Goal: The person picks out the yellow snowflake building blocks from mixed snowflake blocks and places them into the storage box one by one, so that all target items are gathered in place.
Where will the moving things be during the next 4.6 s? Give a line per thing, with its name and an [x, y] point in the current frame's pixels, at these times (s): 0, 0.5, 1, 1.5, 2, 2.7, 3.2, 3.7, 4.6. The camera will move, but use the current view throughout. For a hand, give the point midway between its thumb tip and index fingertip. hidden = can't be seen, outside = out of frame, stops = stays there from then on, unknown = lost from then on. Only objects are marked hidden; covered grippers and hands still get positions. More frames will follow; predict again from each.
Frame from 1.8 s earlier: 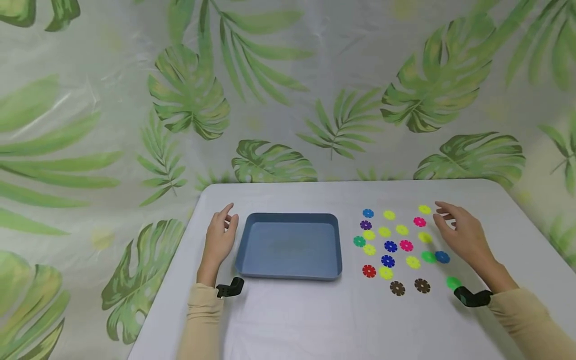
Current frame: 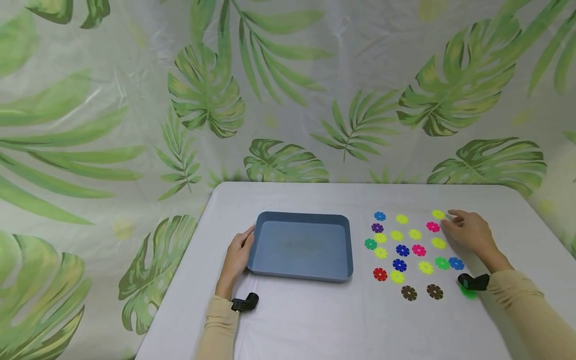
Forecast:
yellow snowflake block: [438, 214] [438, 214] [439, 215] [438, 215] [438, 216] [439, 217] [427, 211] [410, 206] [365, 200]
right hand: [446, 216] [443, 215] [441, 216] [440, 217] [440, 218] [440, 220] [430, 214] [412, 209] [368, 201]

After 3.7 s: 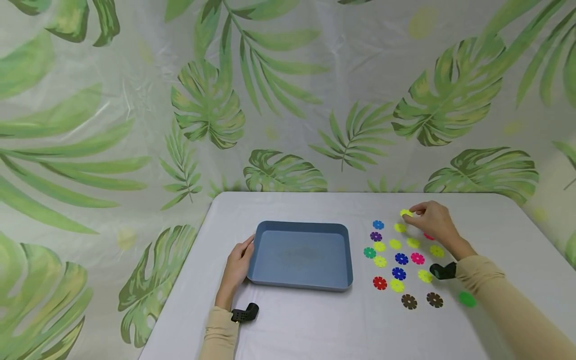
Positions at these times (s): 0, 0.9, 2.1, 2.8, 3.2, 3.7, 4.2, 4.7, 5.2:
yellow snowflake block: [407, 213] [363, 207] [316, 213] [296, 221] [286, 225] [276, 232] [269, 237] stops
right hand: [409, 216] [366, 208] [319, 214] [299, 221] [290, 226] [280, 232] [273, 236] [272, 237] [273, 242]

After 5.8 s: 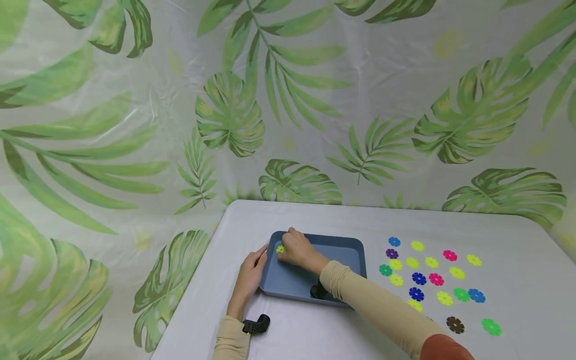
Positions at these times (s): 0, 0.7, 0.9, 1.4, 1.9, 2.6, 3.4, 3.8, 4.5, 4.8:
right hand: [288, 252] [288, 252] [286, 248] [294, 238] [337, 224] [421, 236] [478, 256] stops

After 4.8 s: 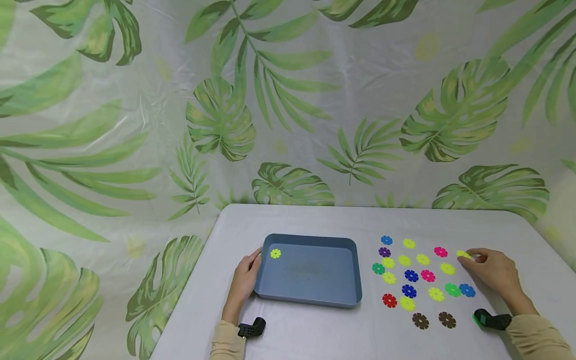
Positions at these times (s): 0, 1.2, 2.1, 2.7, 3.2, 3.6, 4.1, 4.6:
yellow snowflake block: [464, 255] [458, 251] [425, 232] [395, 224] [374, 220] [361, 219] [342, 222] [329, 226]
right hand: [467, 255] [460, 253] [426, 233] [398, 225] [377, 221] [364, 221] [345, 223] [333, 227]

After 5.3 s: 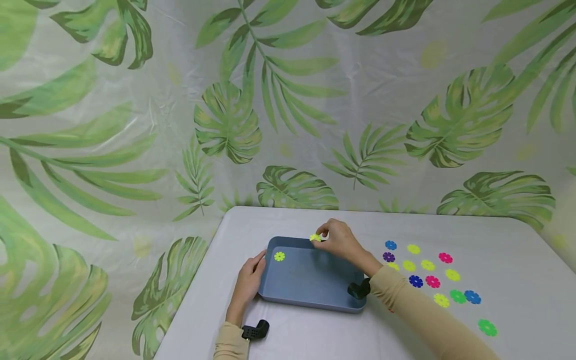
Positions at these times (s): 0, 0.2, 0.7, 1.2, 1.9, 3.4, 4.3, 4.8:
yellow snowflake block: [316, 237] [310, 239] [301, 245] [296, 248] [295, 253] stops
right hand: [318, 238] [313, 240] [304, 246] [299, 248] [298, 252] stops

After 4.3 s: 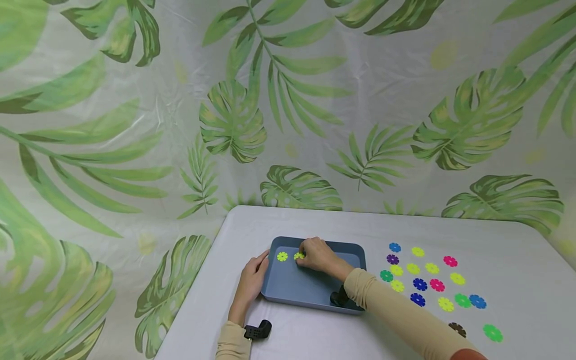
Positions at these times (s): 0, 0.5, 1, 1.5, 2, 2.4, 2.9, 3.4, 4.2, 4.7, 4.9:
right hand: [301, 255] [301, 256] [304, 251] [316, 245] [332, 242] [350, 242] [374, 246] [403, 248] [420, 249] [422, 254] [422, 254]

